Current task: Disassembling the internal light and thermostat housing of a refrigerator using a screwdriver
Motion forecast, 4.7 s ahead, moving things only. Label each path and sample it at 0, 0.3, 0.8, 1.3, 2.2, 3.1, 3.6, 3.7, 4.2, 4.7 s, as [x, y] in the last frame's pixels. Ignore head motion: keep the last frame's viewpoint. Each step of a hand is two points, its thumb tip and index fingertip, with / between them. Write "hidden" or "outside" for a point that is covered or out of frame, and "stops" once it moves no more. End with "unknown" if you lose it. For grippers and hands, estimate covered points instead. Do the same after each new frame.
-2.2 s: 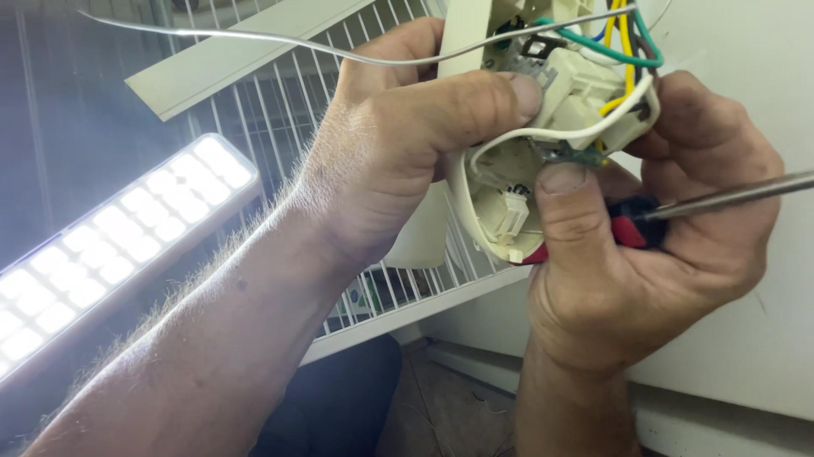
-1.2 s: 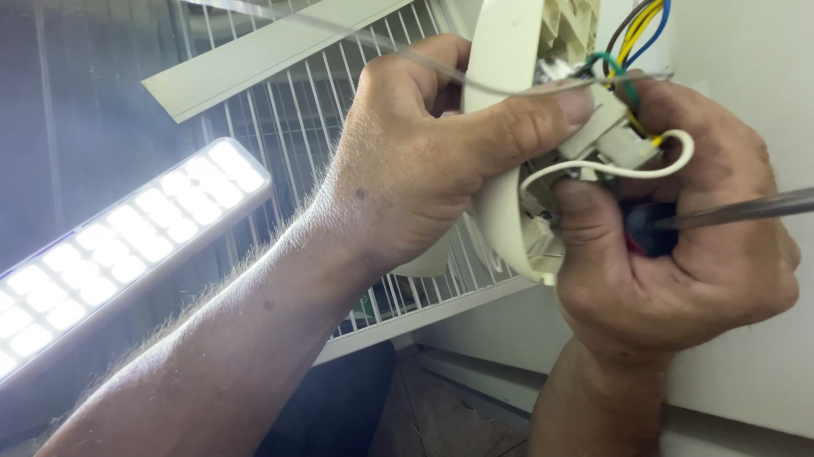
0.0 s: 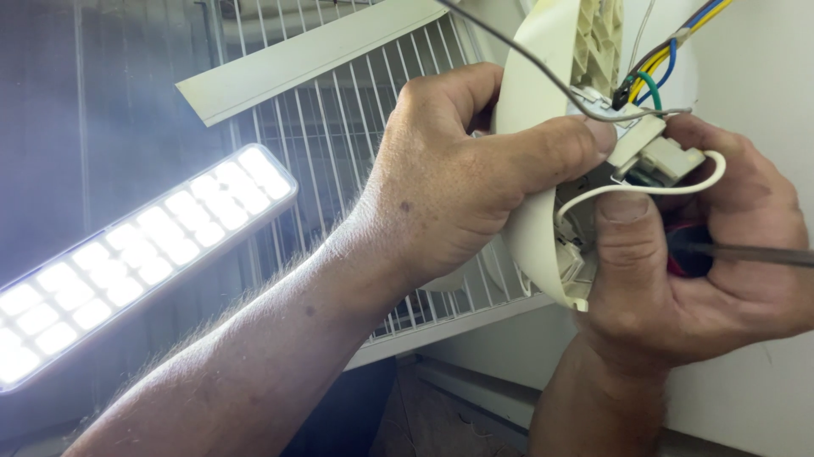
cream plastic light and thermostat housing: [553, 102] [547, 91] [548, 90] [565, 87] [556, 72] [521, 59] [525, 26] [522, 27] [535, 23] [532, 18]
red and black screwdriver: [706, 250] [714, 227] [709, 213] [686, 230] [604, 240] [582, 175] [598, 182] [612, 188] [616, 208] [602, 213]
thermostat with wires and capillary tube: [630, 140] [626, 141] [633, 141] [578, 157] [545, 141] [522, 139] [519, 145] [524, 144] [538, 122] [535, 116]
left hand: [602, 134]/[573, 139] [607, 117]/[571, 128] [605, 107]/[584, 119] [575, 116]/[570, 108] [502, 174]/[538, 109] [498, 161]/[530, 50] [482, 153]/[497, 56] [483, 153]/[493, 55] [503, 162]/[509, 60] [496, 162]/[505, 60]
right hand: [628, 183]/[693, 129] [636, 193]/[686, 121] [662, 203]/[679, 124] [571, 202]/[621, 163] [568, 190]/[579, 174] [515, 165]/[546, 144] [548, 174]/[568, 139] [550, 173]/[578, 149] [565, 163]/[594, 184] [564, 159]/[581, 198]

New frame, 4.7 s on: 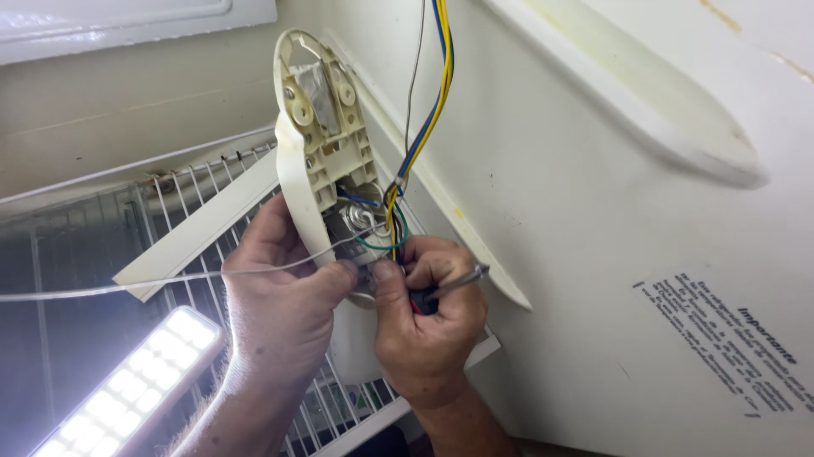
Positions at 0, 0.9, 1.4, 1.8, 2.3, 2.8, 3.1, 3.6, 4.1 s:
cream plastic light and thermostat housing: [331, 175] [340, 196] [358, 198] [356, 202] [338, 177] [332, 160] stops
red and black screwdriver: [432, 294] [436, 262] [444, 257] [431, 259] [438, 257] [440, 256] [434, 252] [433, 247] [426, 250]
thermostat with wires and capillary tube: [364, 235] [366, 253] [382, 263] [376, 265] [378, 248] [373, 231] [368, 228] stops
left hand: [355, 272]/[336, 198] [341, 287]/[323, 191] [366, 275]/[321, 170] [350, 277]/[315, 171] [363, 259]/[316, 174] [372, 260]/[331, 182] [370, 260]/[333, 182] [380, 259]/[350, 193] [375, 265]/[344, 197]
right hand: [388, 263]/[413, 288] [360, 291]/[392, 240] [381, 296]/[406, 255] [364, 300]/[367, 268] [374, 286]/[371, 258] [365, 271]/[373, 238] [358, 266]/[366, 230] [354, 265]/[363, 227] [349, 261]/[363, 224]

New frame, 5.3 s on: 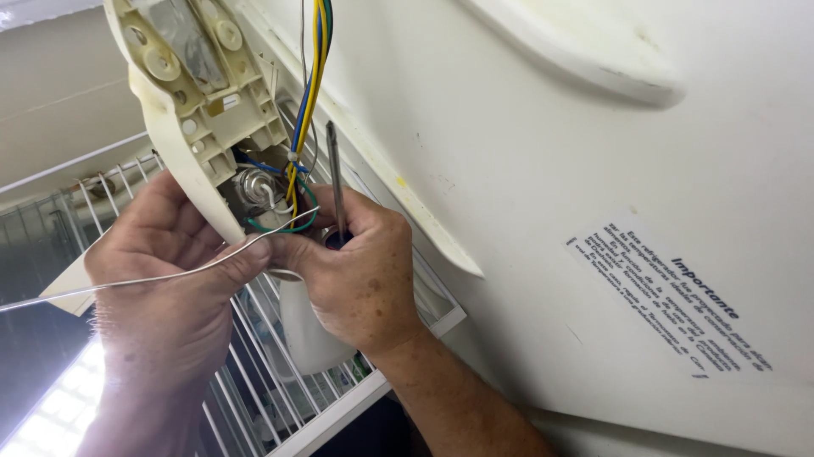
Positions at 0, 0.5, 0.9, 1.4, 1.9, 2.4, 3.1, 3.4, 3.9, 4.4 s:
cream plastic light and thermostat housing: [216, 133] [228, 138] [219, 128] [197, 135] [211, 140] [200, 138] [226, 136] [227, 137] [234, 133] [222, 133]
red and black screwdriver: [341, 231] [352, 232] [360, 227] [351, 226] [352, 226] [365, 230] [358, 231] [350, 232] [351, 222] [346, 222]
thermostat with wires and capillary tube: [263, 203] [274, 205] [266, 200] [247, 209] [254, 213] [249, 212] [262, 215] stops
left hand: [284, 251]/[226, 158] [284, 249]/[238, 160] [285, 246]/[237, 160] [280, 227]/[229, 172] [277, 256]/[250, 181] [266, 242]/[243, 185] [277, 237]/[253, 173] [271, 235]/[253, 172] [278, 256]/[256, 170] [278, 244]/[264, 177]
right hand: [250, 241]/[280, 210] [261, 236]/[299, 202] [267, 234]/[318, 206] [261, 242]/[312, 208] [248, 249]/[307, 201] [285, 248]/[294, 205] [312, 245]/[290, 215] [277, 242]/[277, 229] [274, 233]/[287, 222] [271, 228]/[287, 208]

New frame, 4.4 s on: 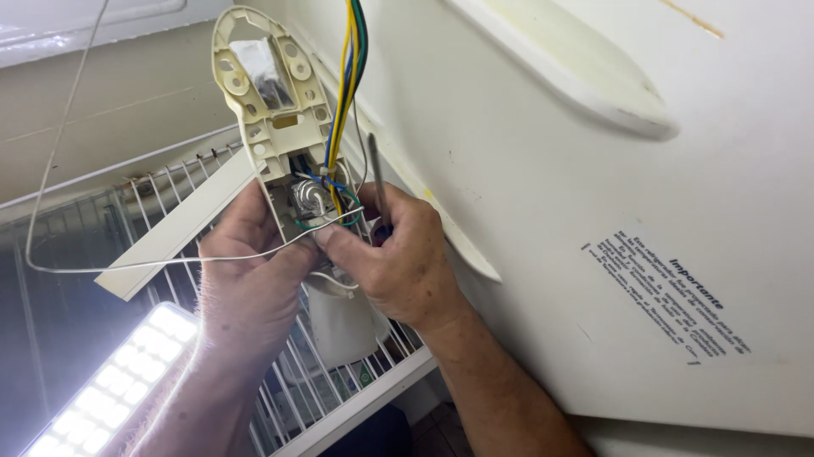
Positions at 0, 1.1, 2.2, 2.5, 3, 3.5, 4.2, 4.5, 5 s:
cream plastic light and thermostat housing: [286, 142] [305, 183] [300, 192] [292, 189] [296, 181] [300, 177] [300, 172] [303, 172] [311, 168]
red and black screwdriver: [384, 225] [385, 228] [377, 232] [369, 237] [391, 229] stops
left hand: [323, 241]/[316, 182] [337, 234]/[320, 185] [325, 232]/[313, 198] [315, 219]/[310, 206] [321, 219]/[309, 196] [324, 220]/[314, 195] [325, 223]/[312, 191] [326, 223]/[310, 195] [306, 237]/[323, 193]
right hand: [322, 226]/[332, 210] [327, 230]/[337, 238] [317, 232]/[337, 243] [303, 237]/[326, 248] [353, 231]/[331, 230] [343, 233]/[332, 238] [327, 239]/[334, 237] [333, 236]/[332, 235] [340, 235]/[333, 229]

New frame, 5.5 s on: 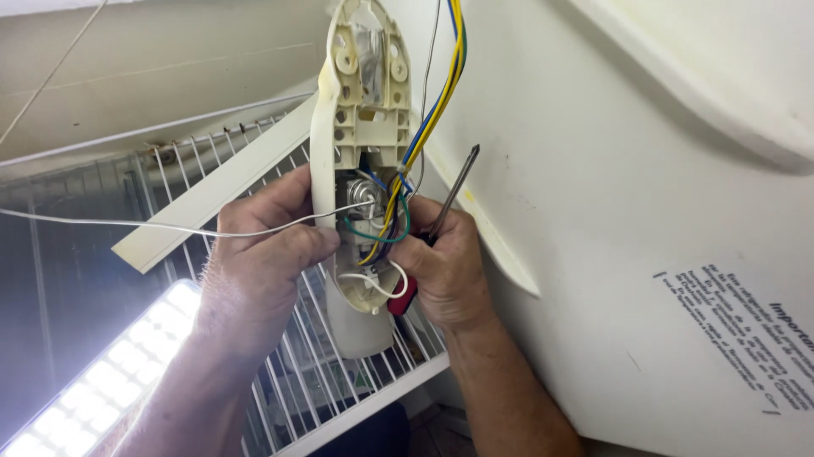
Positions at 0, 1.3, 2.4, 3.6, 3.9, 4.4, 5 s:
cream plastic light and thermostat housing: [362, 155] [345, 153] [356, 151] [353, 154] [351, 158] [349, 149] [335, 142]
red and black screwdriver: [432, 234] [425, 240] [429, 240] [441, 249] [429, 276] [399, 278] [396, 266]
thermostat with wires and capillary tube: [364, 216] [350, 211] [359, 213] [361, 213] [360, 210] [358, 207] [356, 199]
left hand: [330, 245]/[365, 181] [369, 217]/[355, 186] [371, 222]/[347, 175] [364, 224]/[328, 172] [363, 224]/[323, 172] [361, 223]/[330, 176] [360, 222]/[328, 157]
right hand: [377, 236]/[372, 216] [373, 239]/[361, 221] [369, 236]/[378, 246] [404, 244]/[401, 209] [383, 257]/[386, 229] [375, 257]/[386, 205] [365, 264]/[375, 191]

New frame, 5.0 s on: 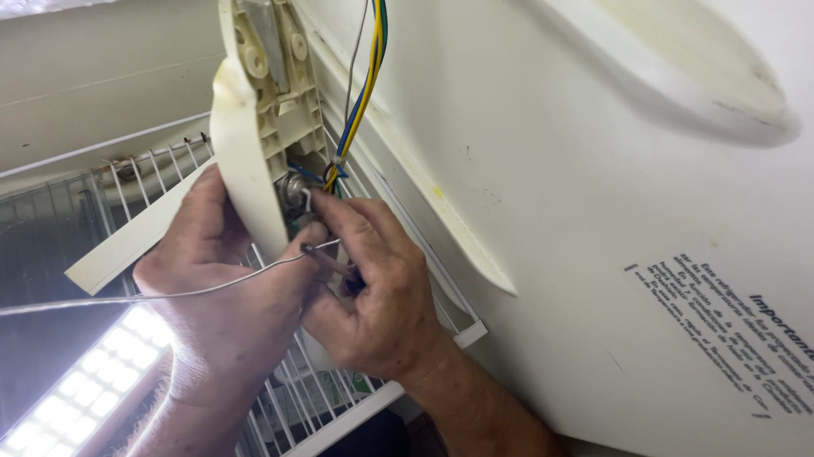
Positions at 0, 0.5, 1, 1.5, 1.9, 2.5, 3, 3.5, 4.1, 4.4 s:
cream plastic light and thermostat housing: [267, 142] [274, 150] [293, 141] [306, 129] [294, 144] [279, 153] [281, 185] [281, 202] [296, 164] [295, 153]
red and black screwdriver: [346, 273] [350, 229] [374, 224] [376, 223] [346, 242] [345, 253] [345, 247] [339, 252] [353, 245] [354, 242]
thermostat with wires and capillary tube: [298, 203] [331, 221] [315, 201] [299, 181] [300, 198] [300, 187] [291, 182] [290, 187] [308, 211] [308, 215]
left hand: [306, 228]/[265, 159] [331, 233]/[241, 162] [288, 262]/[232, 159] [292, 240]/[264, 161] [303, 225]/[283, 179] [266, 231]/[276, 181] [283, 211]/[272, 196] [289, 210]/[266, 205] [296, 238]/[280, 191] [294, 237]/[267, 188]
right hand: [312, 274]/[316, 193] [273, 257]/[324, 184] [298, 251]/[314, 197] [331, 231]/[335, 178] [328, 254]/[303, 210] [350, 229]/[317, 204] [345, 218]/[310, 214] [337, 233]/[316, 252] [338, 254]/[317, 225] [333, 254]/[321, 228]

